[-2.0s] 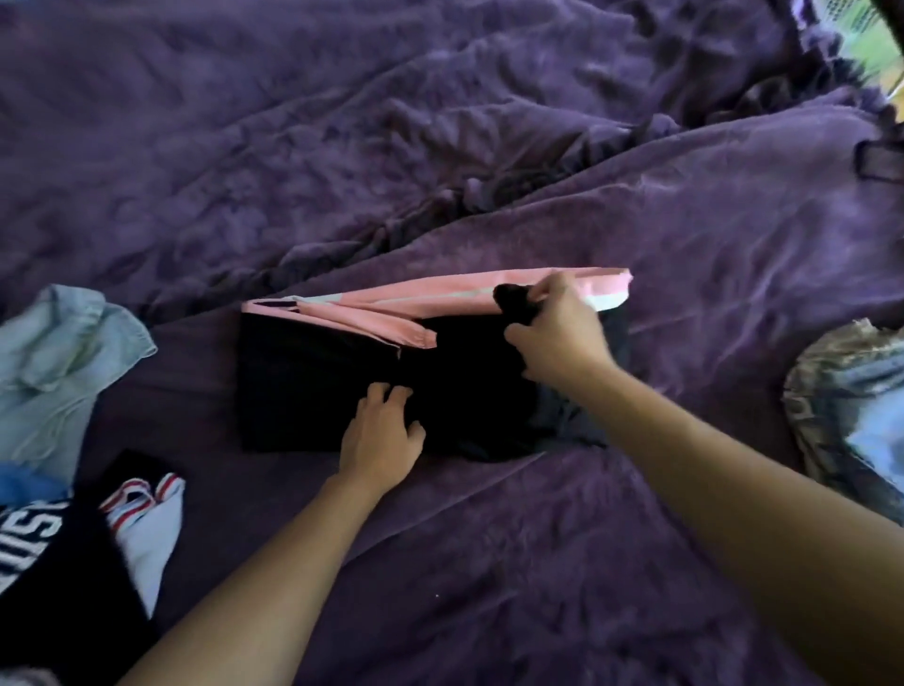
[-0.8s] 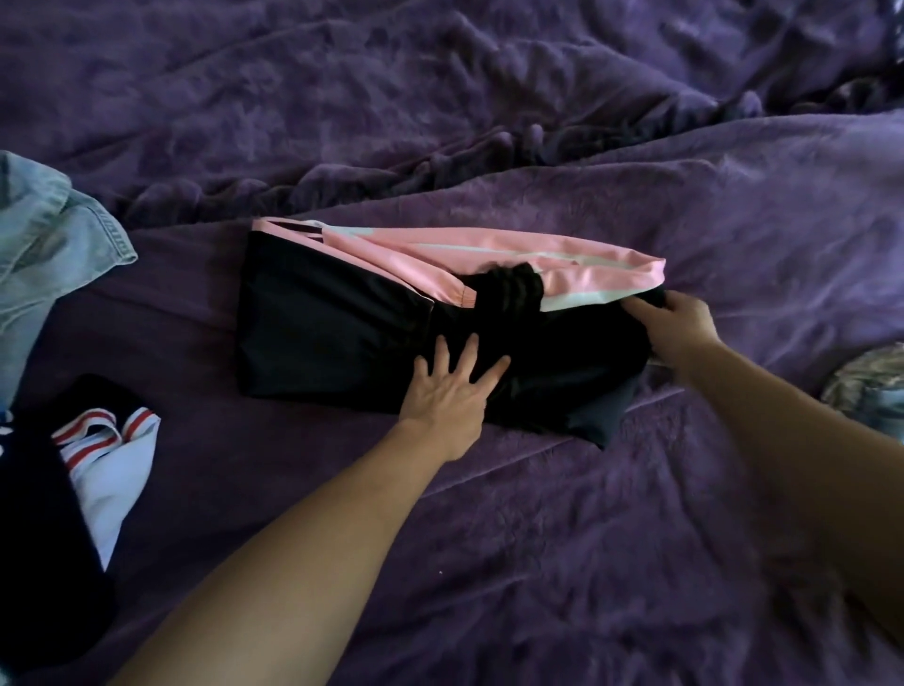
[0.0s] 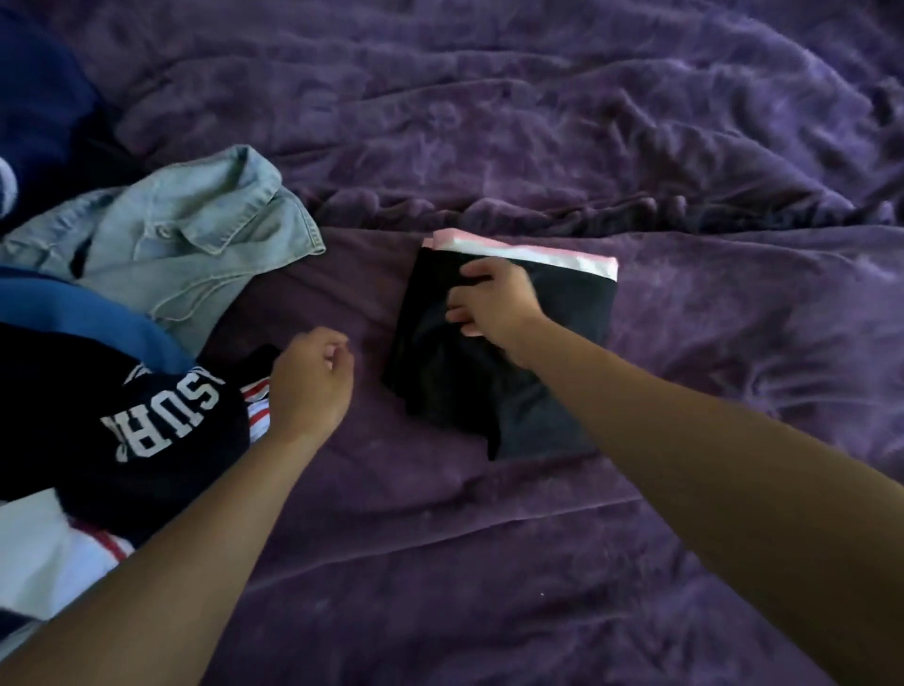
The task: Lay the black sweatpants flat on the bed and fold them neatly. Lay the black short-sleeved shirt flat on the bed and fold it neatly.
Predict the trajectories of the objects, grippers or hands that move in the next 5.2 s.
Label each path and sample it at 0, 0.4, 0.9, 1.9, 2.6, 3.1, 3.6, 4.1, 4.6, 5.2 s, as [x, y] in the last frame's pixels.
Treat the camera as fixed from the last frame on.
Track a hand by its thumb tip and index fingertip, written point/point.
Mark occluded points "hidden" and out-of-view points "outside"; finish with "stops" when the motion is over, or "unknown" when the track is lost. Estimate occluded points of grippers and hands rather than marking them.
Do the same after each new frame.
black sweatpants with pink and white stripe: [497, 351] [513, 342] [525, 378] outside outside outside stops
black short-sleeved shirt with white sleeves: [127, 446] [127, 446] [127, 446] [127, 446] [127, 446] [127, 446] [127, 446] [127, 446] outside hidden
left hand: [338, 349]/[344, 341] [486, 332]/[471, 284] [483, 345]/[479, 311] outside outside outside outside outside outside unknown
right hand: [455, 299]/[462, 278] [557, 334]/[599, 305] [573, 369]/[607, 332] outside outside [878, 639]/[869, 618] outside [130, 649]/[149, 561] outside unknown

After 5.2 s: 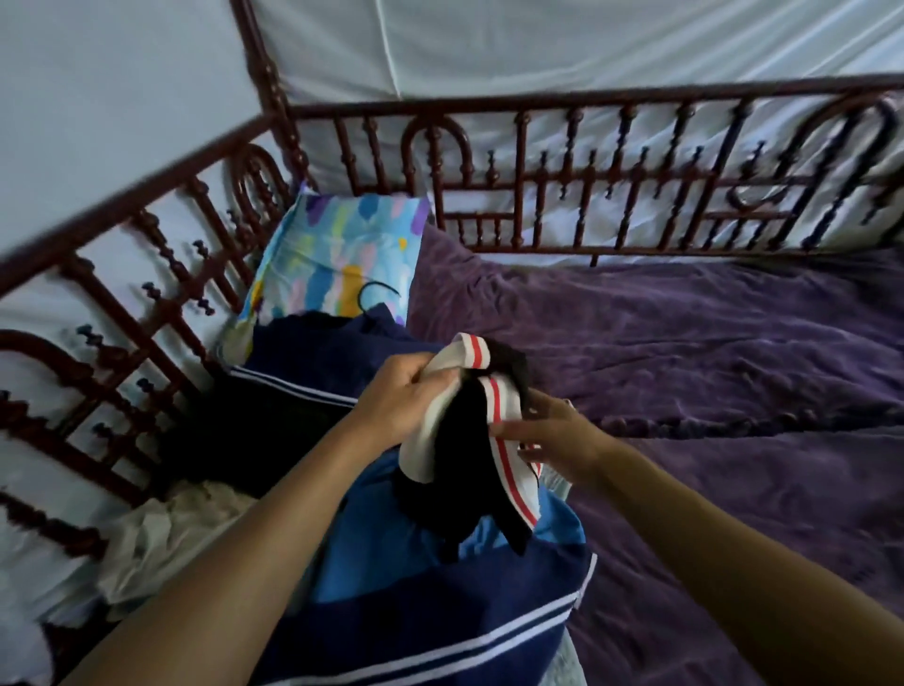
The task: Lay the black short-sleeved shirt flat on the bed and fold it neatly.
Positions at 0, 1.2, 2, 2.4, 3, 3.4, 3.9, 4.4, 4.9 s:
black short-sleeved shirt with white sleeves: [466, 446] [490, 450] [414, 478] [552, 527] outside outside outside outside [892, 612]
left hand: [457, 369]/[450, 381] [338, 518]/[374, 430] [405, 293]/[415, 312] [495, 398]/[481, 367] outside/[846, 455] outside outside outside [747, 494]/[725, 477]
right hand: [491, 430]/[490, 410] [692, 363]/[681, 374] [462, 519]/[465, 515] [707, 561]/[696, 532] outside outside outside outside outside

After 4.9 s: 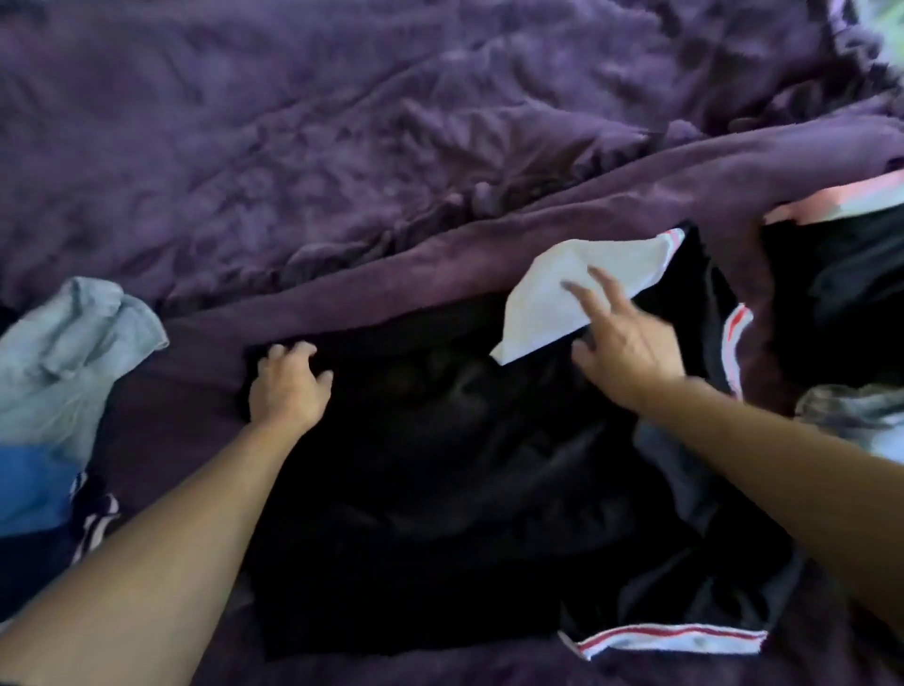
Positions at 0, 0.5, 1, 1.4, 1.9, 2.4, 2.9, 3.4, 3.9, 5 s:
black short-sleeved shirt with white sleeves: [494, 481] [485, 437] [486, 432] [490, 426] [470, 443] [476, 483] [457, 493] [480, 372] [500, 364] [484, 376]
left hand: [328, 372]/[310, 349] [290, 293]/[287, 296] [418, 497]/[421, 485] [427, 675]/[428, 604] [369, 610]/[369, 571] outside/[320, 666] [309, 666]/[300, 637] [245, 393]/[233, 378] [432, 369]/[424, 345] [508, 375]/[529, 331]
right hand: [580, 348]/[568, 283] [598, 144]/[602, 156] [553, 429]/[545, 420] [632, 648]/[618, 603] [575, 568]/[586, 494] outside [719, 547]/[750, 551] [601, 99]/[612, 87] [566, 170]/[597, 156] [664, 288]/[683, 288]

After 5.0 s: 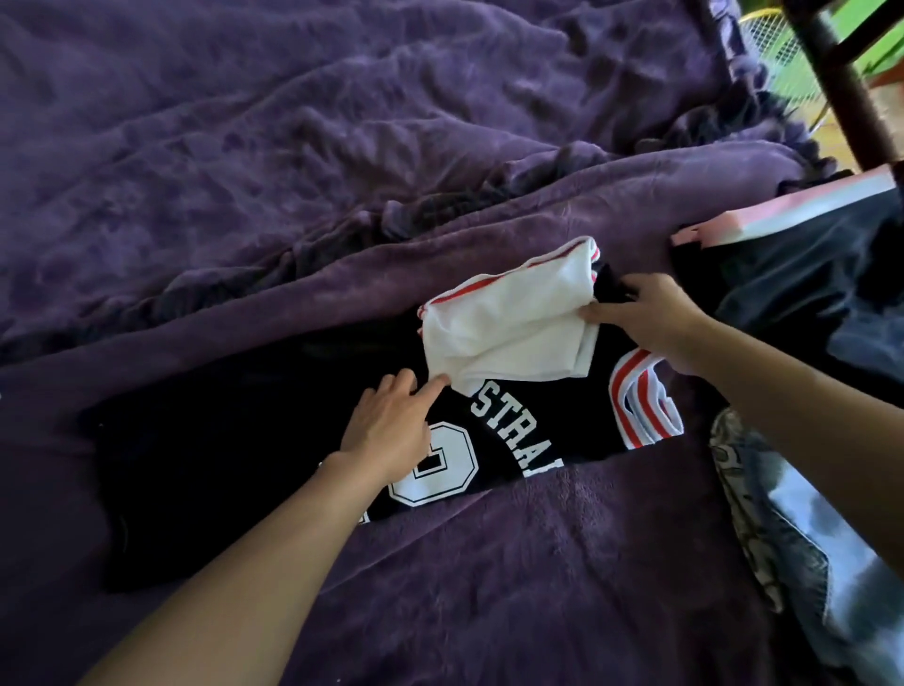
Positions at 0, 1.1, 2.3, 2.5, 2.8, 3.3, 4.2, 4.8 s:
black short-sleeved shirt with white sleeves: [395, 417] [265, 455] [116, 504] [125, 511] [128, 586] [463, 618] [895, 293] outside
left hand: [423, 413]/[444, 363] [289, 502]/[296, 454] [164, 410]/[149, 358] [180, 411]/[167, 369] [181, 463]/[151, 458] [473, 449]/[422, 423] [790, 242]/[784, 191] [599, 497]/[579, 485]
right hand: [577, 314]/[596, 314] [362, 397]/[387, 386] [184, 519]/[222, 448] [197, 515]/[221, 452] [234, 570]/[244, 496] [531, 594]/[552, 496] [867, 350]/[880, 300] [785, 493]/[765, 471]

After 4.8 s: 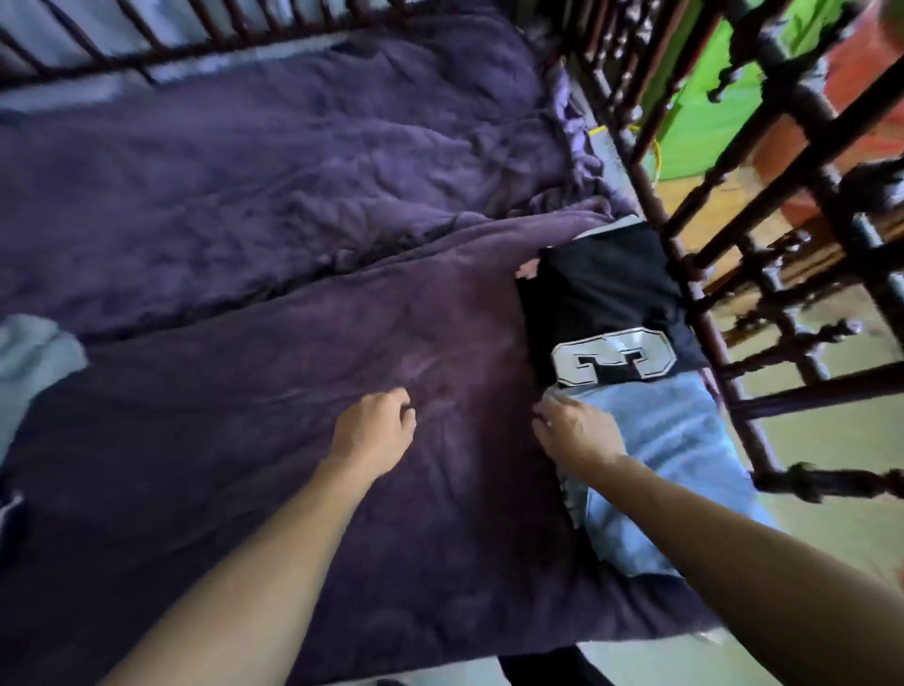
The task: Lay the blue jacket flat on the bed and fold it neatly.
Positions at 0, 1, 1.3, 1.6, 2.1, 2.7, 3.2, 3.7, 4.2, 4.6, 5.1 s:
blue jacket with navy sleeves: outside outside outside outside [15, 556] outside outside outside outside outside outside
left hand: [410, 406]/[406, 404] outside outside outside outside outside outside outside unknown
right hand: [535, 417]/[536, 409] outside outside outside outside outside outside outside unknown

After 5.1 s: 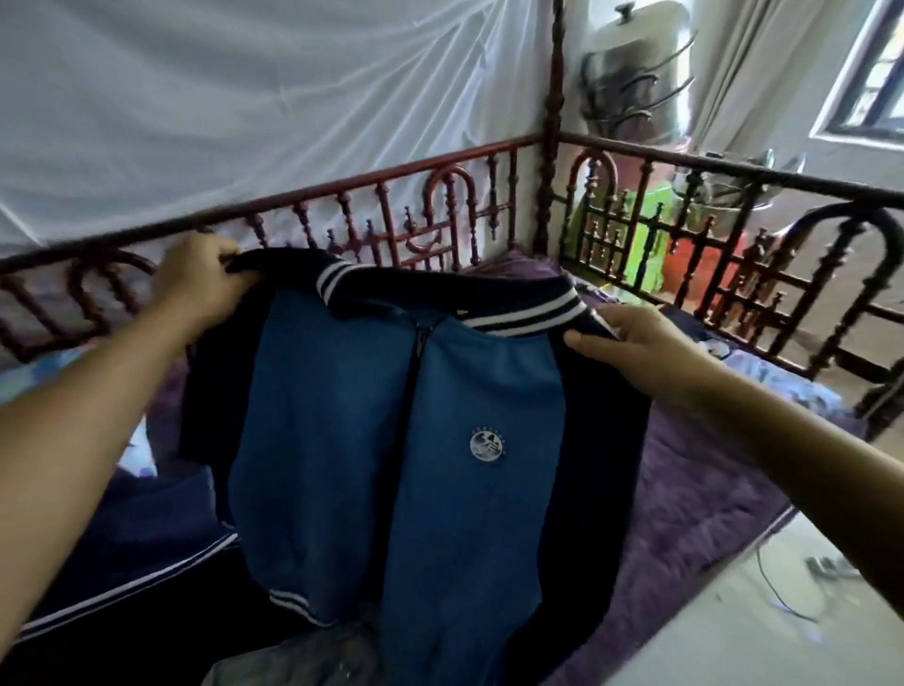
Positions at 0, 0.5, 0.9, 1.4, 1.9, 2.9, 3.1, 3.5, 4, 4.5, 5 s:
blue jacket with navy sleeves: [417, 467] [597, 448] [613, 406] [635, 421] [609, 441] [596, 477] [598, 481] [595, 465] [590, 436] [593, 455] [580, 435]
left hand: [269, 270]/[242, 286] [513, 322]/[519, 314] [557, 300]/[553, 304] [610, 328]/[612, 331] [550, 412]/[552, 414] [500, 474]/[489, 460] [497, 460]/[494, 459] [496, 422]/[491, 429] [490, 441]/[484, 436] [468, 444]/[466, 445] [480, 416]/[474, 419]
right hand: [564, 340]/[563, 348] [698, 425]/[725, 437] [719, 402]/[742, 415] [735, 415]/[744, 422] [658, 400]/[652, 396] [586, 405]/[585, 397] [576, 406]/[582, 406] [555, 360]/[561, 363] [559, 330]/[559, 334] [577, 380]/[583, 375] [546, 349]/[543, 342]

